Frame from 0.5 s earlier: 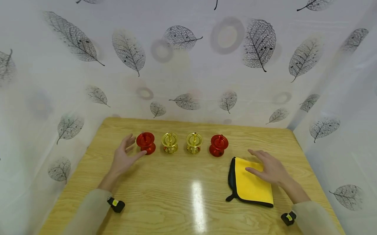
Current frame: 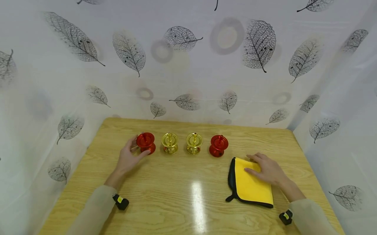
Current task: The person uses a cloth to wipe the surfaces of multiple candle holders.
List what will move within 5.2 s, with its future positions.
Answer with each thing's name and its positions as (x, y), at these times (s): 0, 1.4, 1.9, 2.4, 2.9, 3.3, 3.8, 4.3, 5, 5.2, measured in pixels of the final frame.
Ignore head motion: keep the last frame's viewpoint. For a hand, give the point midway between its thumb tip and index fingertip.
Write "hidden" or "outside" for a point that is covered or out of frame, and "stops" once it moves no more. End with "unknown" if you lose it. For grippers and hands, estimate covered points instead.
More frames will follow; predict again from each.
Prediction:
red metallic candle holder: (146, 143) (144, 146) (143, 149) (152, 153) (165, 159) (177, 164) (188, 170) (193, 171) (193, 174) (194, 175)
yellow cloth with black trim: (250, 183) (250, 183) (250, 184) (250, 186) (243, 181) (229, 178) (221, 176) (217, 178) (216, 182) (212, 178)
left hand: (142, 143) (143, 143) (142, 147) (152, 152) (168, 157) (181, 164) (193, 170) (199, 172) (200, 177) (202, 178)
right hand: (246, 164) (246, 167) (247, 168) (251, 171) (248, 170) (236, 167) (224, 165) (218, 167) (212, 180) (206, 182)

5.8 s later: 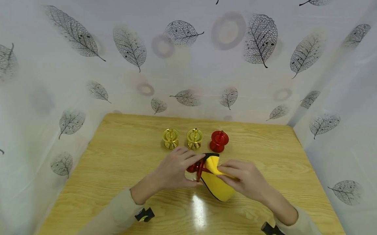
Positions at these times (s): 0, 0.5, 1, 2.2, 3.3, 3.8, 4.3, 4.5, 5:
red metallic candle holder: (196, 168) (199, 167) (198, 170) (198, 171) (199, 170) (204, 171) (200, 161) stops
yellow cloth with black trim: (217, 179) (213, 170) (217, 189) (218, 181) (217, 163) (221, 191) (224, 172) (220, 172) (220, 168)
left hand: (203, 171) (205, 170) (206, 171) (207, 174) (205, 173) (208, 171) (204, 162) (205, 161) (206, 160)
right hand: (216, 175) (210, 175) (212, 170) (212, 176) (217, 178) (220, 167) (234, 157) (230, 158) (219, 167)

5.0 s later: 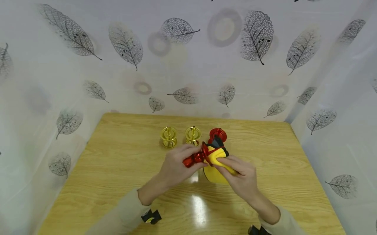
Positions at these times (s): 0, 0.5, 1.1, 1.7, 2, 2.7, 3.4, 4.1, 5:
yellow cloth with black trim: (217, 164) (221, 168) (222, 168) (220, 160) (217, 161) (215, 181) (214, 179) (215, 161) (214, 174)

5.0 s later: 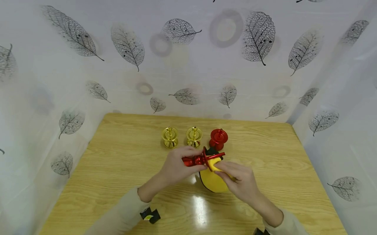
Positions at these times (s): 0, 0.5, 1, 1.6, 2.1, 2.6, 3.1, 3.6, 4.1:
red metallic candle holder: (199, 160) (204, 158) (202, 156) (203, 163) (203, 165) (192, 158) (198, 164) (199, 165) (203, 168)
yellow cloth with black trim: (214, 174) (217, 171) (217, 172) (219, 195) (221, 193) (233, 166) (218, 164) (217, 162) (221, 179)
left hand: (205, 161) (208, 160) (203, 159) (204, 164) (203, 166) (193, 161) (200, 166) (202, 167) (204, 170)
right hand: (214, 170) (220, 167) (218, 168) (217, 162) (217, 160) (234, 149) (220, 166) (219, 169) (218, 165)

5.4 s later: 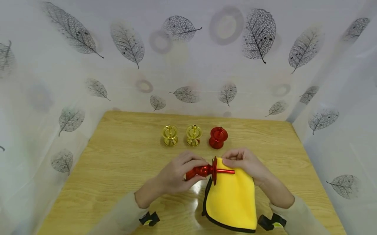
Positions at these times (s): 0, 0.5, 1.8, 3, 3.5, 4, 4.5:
red metallic candle holder: (206, 170) (201, 166) (203, 150) (208, 151) (202, 147) (200, 155) (204, 167)
yellow cloth with black trim: (230, 196) (224, 185) (216, 163) (218, 168) (220, 167) (240, 157) (225, 161)
left hand: (206, 171) (202, 166) (205, 151) (210, 153) (202, 147) (202, 155) (202, 167)
right hand: (221, 163) (222, 158) (219, 157) (226, 154) (229, 161) (247, 153) (230, 160)

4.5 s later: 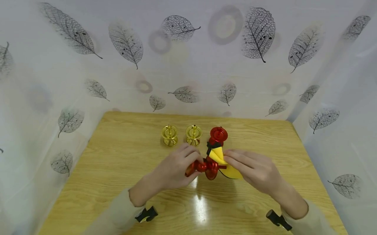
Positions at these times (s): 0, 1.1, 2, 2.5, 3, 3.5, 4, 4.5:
red metallic candle holder: (203, 167) (207, 178) (207, 176) (209, 176) (208, 177) (209, 173) (203, 153) (202, 149)
yellow cloth with black trim: (224, 162) (226, 174) (226, 178) (223, 194) (225, 175) (224, 195) (213, 186) (208, 179)
left hand: (202, 168) (205, 180) (205, 177) (207, 178) (207, 179) (208, 173) (204, 155) (204, 150)
right hand: (229, 161) (220, 165) (220, 161) (219, 164) (222, 163) (218, 163) (217, 153) (217, 155)

